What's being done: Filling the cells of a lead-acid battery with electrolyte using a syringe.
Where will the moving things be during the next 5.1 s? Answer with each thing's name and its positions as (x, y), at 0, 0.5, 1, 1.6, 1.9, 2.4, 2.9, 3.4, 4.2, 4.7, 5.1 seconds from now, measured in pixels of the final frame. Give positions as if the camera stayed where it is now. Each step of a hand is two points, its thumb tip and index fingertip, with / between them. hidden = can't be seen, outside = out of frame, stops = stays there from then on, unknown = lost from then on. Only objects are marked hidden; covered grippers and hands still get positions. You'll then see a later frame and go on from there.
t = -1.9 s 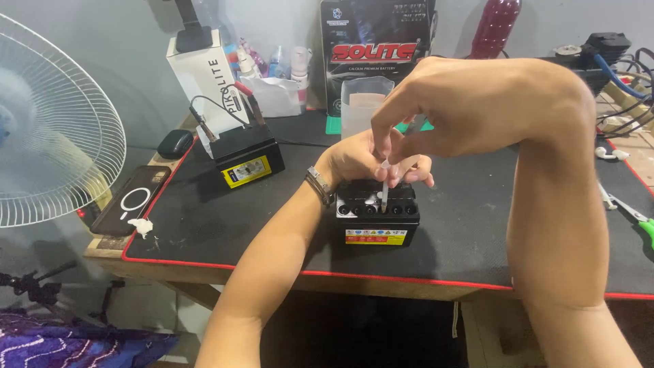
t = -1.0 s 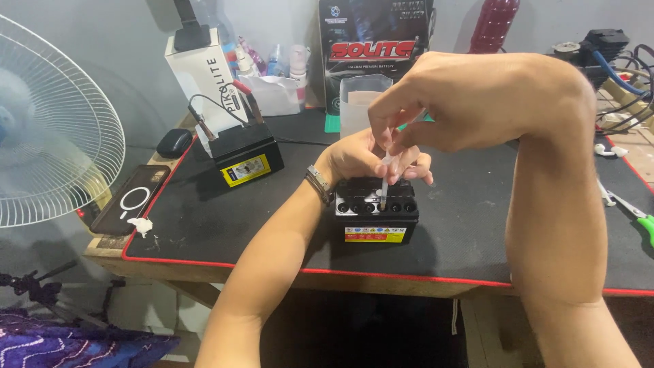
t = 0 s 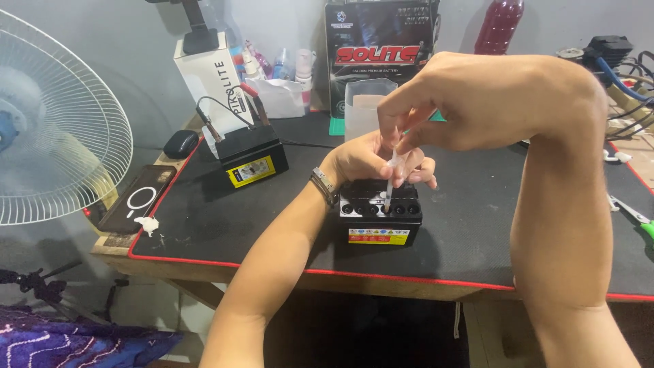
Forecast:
right hand: (410, 139)/(405, 154) (409, 135)/(406, 151) (412, 135)/(402, 152) (431, 125)/(409, 150) (425, 126)/(411, 149) (416, 127)/(409, 149) (437, 117)/(408, 149) (441, 112)/(410, 145) (435, 110)/(410, 138) (429, 111)/(408, 134) (437, 107)/(410, 133)

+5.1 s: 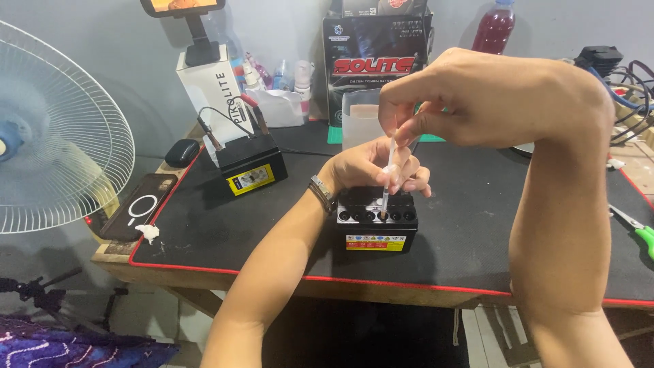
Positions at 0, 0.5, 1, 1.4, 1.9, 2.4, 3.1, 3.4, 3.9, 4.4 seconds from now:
right hand: (429, 116)/(404, 141) (424, 116)/(404, 139) (410, 121)/(404, 135) (405, 122)/(405, 132) (405, 121)/(402, 131) (398, 121)/(405, 130) (399, 113)/(406, 122) (400, 114)/(405, 119) stops

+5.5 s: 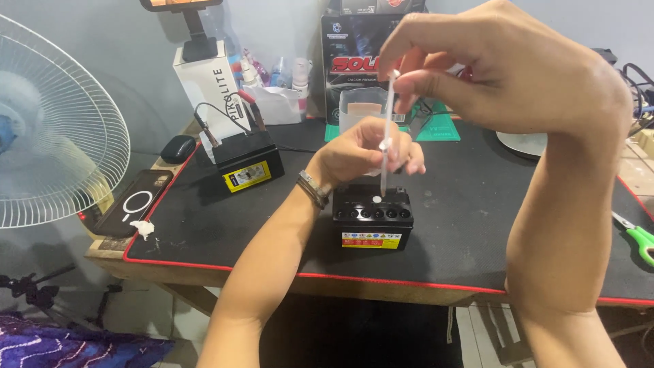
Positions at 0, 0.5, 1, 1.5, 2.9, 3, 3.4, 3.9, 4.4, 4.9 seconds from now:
thin clear plastic syringe: (385, 146) (350, 87) (344, 74) (338, 72) (372, 46) (369, 50) (363, 72) (360, 80) (361, 83) (363, 89)
left hand: (385, 160)/(386, 161) (350, 99)/(356, 92) (342, 86)/(349, 88) (334, 80)/(341, 86) (304, 52)/(328, 67) stops
right hand: (399, 84)/(389, 75) (349, 101)/(371, 52) (335, 88)/(357, 27) (333, 78)/(357, 42) (370, 36)/(383, 31) (370, 46)/(377, 47) (362, 67)/(370, 11) (356, 74)/(359, 26) (356, 77)/(360, 47) (357, 75)/(373, 69)

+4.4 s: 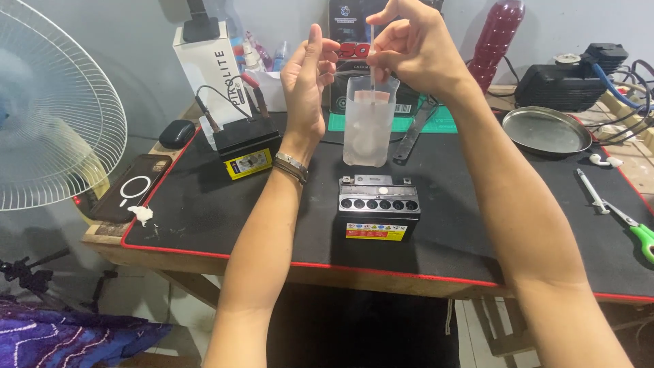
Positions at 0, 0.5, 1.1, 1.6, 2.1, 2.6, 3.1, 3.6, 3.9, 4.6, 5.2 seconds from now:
thin clear plastic syringe: (372, 67) (373, 74) (389, 40) (385, 157) (362, 167) (359, 176) (366, 176) stops
left hand: (314, 32)/(335, 53) (316, 34)/(337, 52) (330, 37)/(338, 52) (355, 152)/(347, 146) (344, 167)/(340, 156) (344, 167)/(354, 155) (355, 174)/(373, 161) (367, 174)/(371, 168) (369, 171)/(377, 169) (365, 174)/(363, 164) (362, 175)/(362, 160)
right hand: (366, 61)/(373, 28) (368, 58)/(385, 52) (398, 14)/(411, 45) (396, 136)/(392, 141) (371, 149)/(372, 153) (381, 141)/(353, 164) (382, 148)/(370, 168) (380, 151)/(367, 171) (390, 141)/(379, 157) (371, 159)/(355, 150) (378, 146)/(361, 164)

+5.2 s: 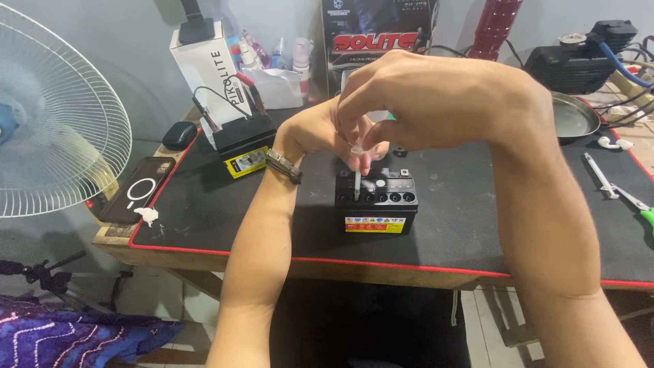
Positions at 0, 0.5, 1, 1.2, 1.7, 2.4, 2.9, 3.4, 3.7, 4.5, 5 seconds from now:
left hand: (359, 170)/(358, 155) (358, 170)/(356, 155) (358, 170)/(364, 155) (361, 172)/(366, 163) (360, 171)/(365, 157) (358, 172)/(365, 165) (358, 173)/(365, 166) (359, 173)/(365, 165) (358, 174)/(366, 163) (357, 173)/(367, 162) (358, 172)/(403, 103)
right hand: (370, 140)/(353, 160) (369, 140)/(355, 159) (368, 135)/(354, 152) (366, 134)/(357, 156) (366, 132)/(358, 153) (365, 133)/(354, 147) (367, 131)/(355, 136) (371, 125)/(355, 132) (373, 124)/(356, 131) (372, 118)/(361, 121) (373, 115)/(360, 120)

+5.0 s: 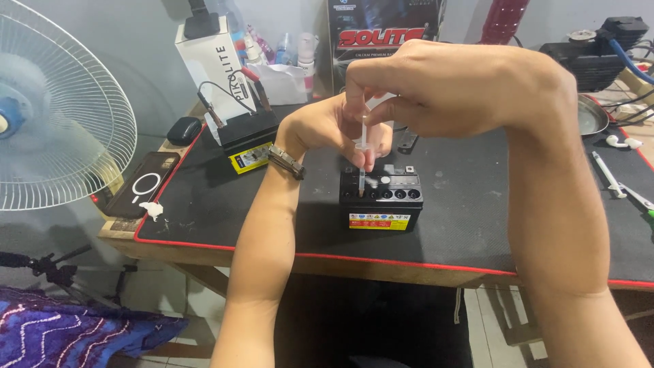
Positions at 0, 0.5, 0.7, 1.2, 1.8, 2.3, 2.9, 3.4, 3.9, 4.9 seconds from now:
left hand: (363, 168)/(409, 99) (363, 167)/(411, 98) (365, 168)/(412, 114) (363, 168)/(410, 93) (365, 167)/(411, 91) (365, 166)/(412, 88) (365, 166)/(413, 87) (364, 167)/(410, 121) (361, 169)/(365, 163) (364, 168)/(367, 164)
right hand: (379, 110)/(366, 115) (376, 110)/(361, 120) (377, 109)/(362, 118) (379, 107)/(362, 119) (374, 108)/(359, 119) (374, 107)/(358, 118) (372, 105)/(356, 118) (386, 103)/(362, 109) (390, 101)/(360, 106) (391, 88)/(360, 98)

